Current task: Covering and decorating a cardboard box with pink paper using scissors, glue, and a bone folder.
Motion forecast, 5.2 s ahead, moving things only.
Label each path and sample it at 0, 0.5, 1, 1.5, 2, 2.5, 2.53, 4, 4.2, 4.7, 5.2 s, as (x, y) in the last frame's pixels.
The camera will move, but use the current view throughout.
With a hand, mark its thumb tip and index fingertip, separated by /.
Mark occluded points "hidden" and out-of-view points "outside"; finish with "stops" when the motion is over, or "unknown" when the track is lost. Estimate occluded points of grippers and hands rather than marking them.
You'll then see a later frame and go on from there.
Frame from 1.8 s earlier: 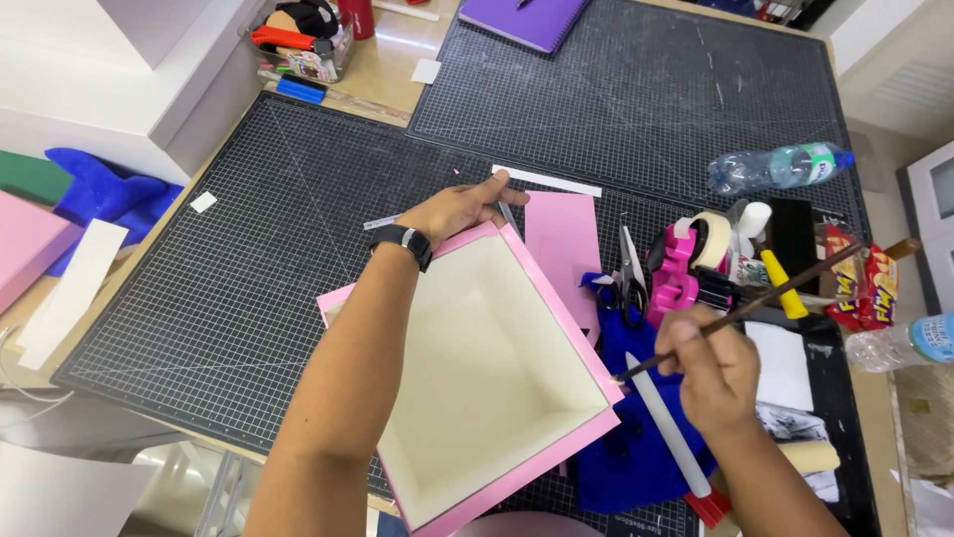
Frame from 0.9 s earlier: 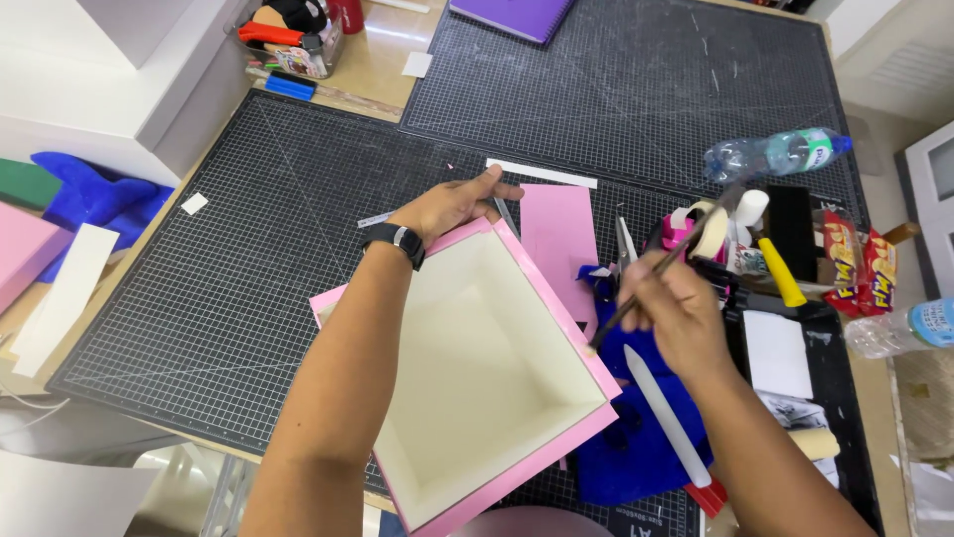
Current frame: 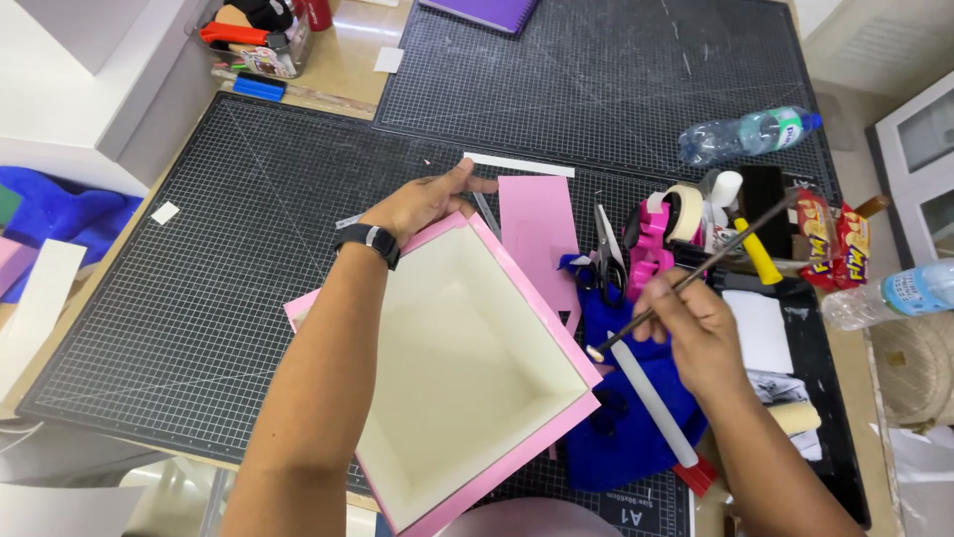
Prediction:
long thin brown glue brush: (695, 276) (703, 291) (700, 298) (687, 273) (663, 280) (672, 268) (660, 265) (561, 152) (531, 145) (525, 127) (518, 124)
left hand: (467, 160)/(496, 190) (465, 158)/(494, 189) (464, 158)/(493, 190) (466, 159)/(495, 189) (462, 156)/(493, 187) (461, 156)/(492, 187) (461, 156)/(493, 187) (459, 156)/(486, 185) (460, 156)/(485, 183) (458, 154)/(482, 182) (458, 154)/(470, 175)
right hand: (649, 291)/(631, 315) (667, 301)/(648, 321) (670, 310)/(648, 331) (649, 288)/(629, 306) (616, 281)/(597, 295) (632, 290)/(617, 319) (621, 286)/(607, 313) (519, 172)/(515, 197) (503, 168)/(500, 194) (491, 145)/(490, 176) (486, 143)/(487, 170)

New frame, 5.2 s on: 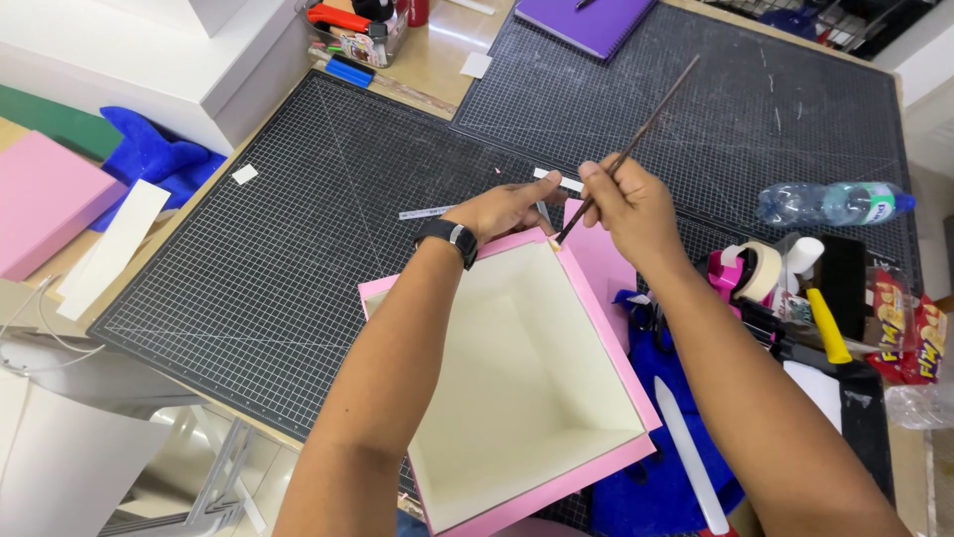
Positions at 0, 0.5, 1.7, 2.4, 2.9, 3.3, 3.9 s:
pink paper-covered cardboard box: (508, 379) (507, 378) (502, 377) (496, 376) (486, 372) (476, 370) (471, 372)
long thin brown glue brush: (626, 152) (643, 151) (651, 186) (663, 176) (712, 215) (771, 226) (797, 267)
right hand: (589, 165)/(583, 192) (601, 159)/(593, 185) (605, 202)/(598, 222) (618, 191)/(609, 203) (642, 227)/(630, 236) (663, 247)/(650, 256) (682, 274)/(666, 291)

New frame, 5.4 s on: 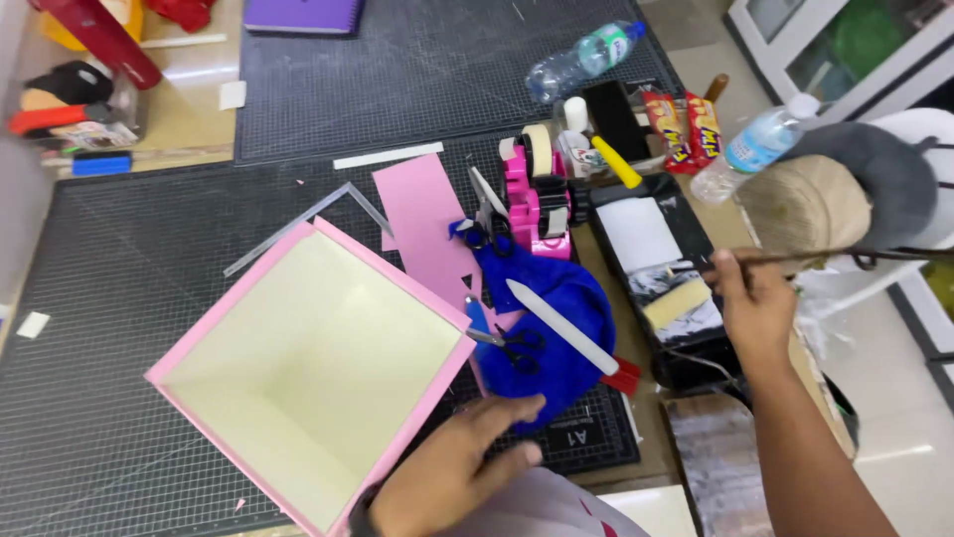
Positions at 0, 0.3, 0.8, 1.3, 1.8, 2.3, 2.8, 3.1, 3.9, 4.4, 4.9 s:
pink paper-covered cardboard box: (313, 373) (313, 373) (313, 373) (290, 360) (244, 350) (244, 350) (234, 350) (233, 354) (232, 340) (184, 342) (178, 350)
long thin brown glue brush: (790, 258) (777, 349) (712, 378) (712, 378) (712, 378) (712, 378) (712, 378) hidden hidden hidden hidden
white bone folder: (562, 327) (562, 327) (562, 327) (562, 327) (558, 344) (561, 336) (396, 297) (370, 266) (531, 300) (514, 324) (492, 354)
left hand: (538, 457)/(547, 405) (547, 445)/(558, 395) (541, 412)/(542, 408) (301, 507)/(330, 398) (268, 429)/(244, 314) (359, 313)/(290, 230) (338, 324)/(283, 265) (339, 319)/(291, 263) (315, 386)/(342, 286) (299, 421)/(291, 427) (316, 377)/(308, 375)
right hand: (724, 255)/(714, 265) (745, 323)/(747, 317) (748, 343)/(741, 315) (521, 367)/(514, 355) (503, 362)/(509, 338) (548, 341)/(556, 320) (403, 297)/(378, 274) (385, 268)/(359, 243) (529, 305)/(523, 269) (486, 306)/(485, 293) (332, 287)/(344, 240)

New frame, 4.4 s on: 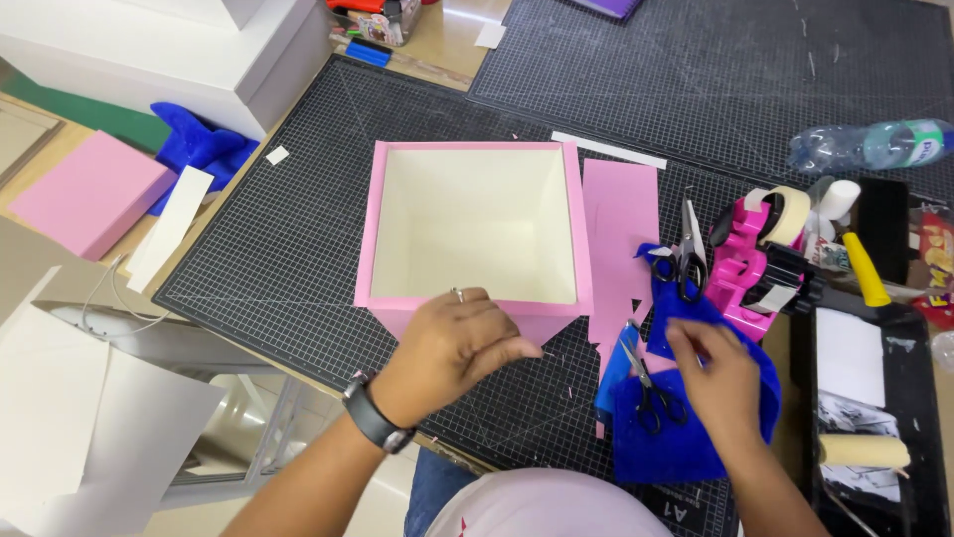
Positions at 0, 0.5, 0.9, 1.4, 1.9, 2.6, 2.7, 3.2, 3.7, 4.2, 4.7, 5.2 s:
pink paper-covered cardboard box: (477, 236) (469, 239) (461, 240) (465, 237) (466, 246) (460, 259) (460, 258) (458, 265) (462, 266) (461, 257) (450, 227) (476, 247)
white bone folder: (706, 369) (687, 386) stops
left hand: (537, 351)/(515, 350) (534, 319)/(525, 313) (536, 322)/(526, 310) (535, 325)/(525, 313) (510, 324)/(501, 313) (475, 321)/(461, 310) (453, 321)/(442, 310) (417, 317)/(406, 309) (403, 317)/(387, 303) (402, 320)/(378, 309) (392, 326)/(358, 321) (464, 191)/(475, 131)
right hand: (669, 336)/(670, 323) (562, 248)/(587, 212) (554, 325)/(536, 321) (566, 319)/(551, 310) (563, 317)/(556, 318) (490, 320)/(490, 317) (494, 320)/(492, 317) (448, 320)/(445, 313) (458, 330)/(452, 304) (564, 322)/(577, 314) (561, 326)/(567, 310) (644, 404)/(651, 401)

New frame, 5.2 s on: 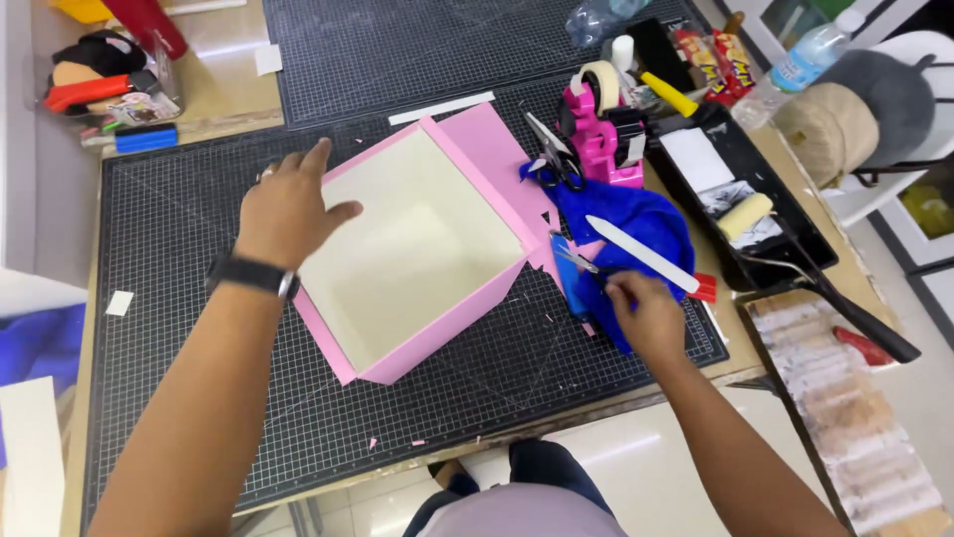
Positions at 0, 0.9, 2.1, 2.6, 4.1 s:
pink paper-covered cardboard box: (410, 251) (356, 251) (396, 284) stops
white bone folder: (642, 254) (501, 289) (541, 324) (535, 341) (491, 427)
left hand: (353, 211)/(325, 149) (276, 228)/(287, 189) (487, 357)/(497, 284) (494, 354)/(496, 276) (492, 350)/(497, 280)
right hand: (610, 286)/(613, 279) (513, 312)/(496, 282) (535, 331)/(529, 312) (532, 376)/(522, 350) (503, 434)/(479, 418)

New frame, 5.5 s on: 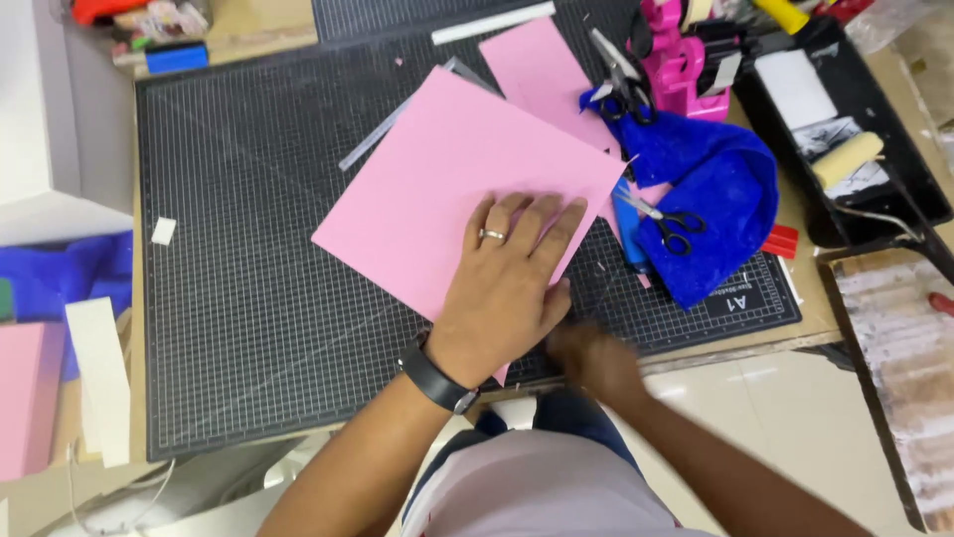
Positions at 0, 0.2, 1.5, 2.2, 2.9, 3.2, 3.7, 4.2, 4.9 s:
pink paper-covered cardboard box: (465, 206) (457, 202) (456, 213) (429, 133) (466, 133) (482, 155) (481, 156) (474, 151) (472, 160)
white bone folder: hidden (585, 273) (549, 354) (721, 272) (689, 206) (692, 157) (647, 170) (578, 296) (667, 160)
left hand: (560, 285)/(579, 201) (558, 283)/(576, 201) (565, 281)/(584, 197) (328, 122)/outside (535, 211)/(539, 210) (602, 165)/(584, 176) (578, 168)/(574, 167) (580, 165)/(577, 167) (571, 166)/(572, 161)
right hand: (563, 342)/(556, 318) (583, 307)/(587, 290) (554, 358)/(553, 346) (722, 298)/(722, 259) (703, 227)/(684, 204) (704, 192)/(703, 149) (662, 198)/(653, 173) (608, 315)/(585, 283) (670, 137)/(656, 118)

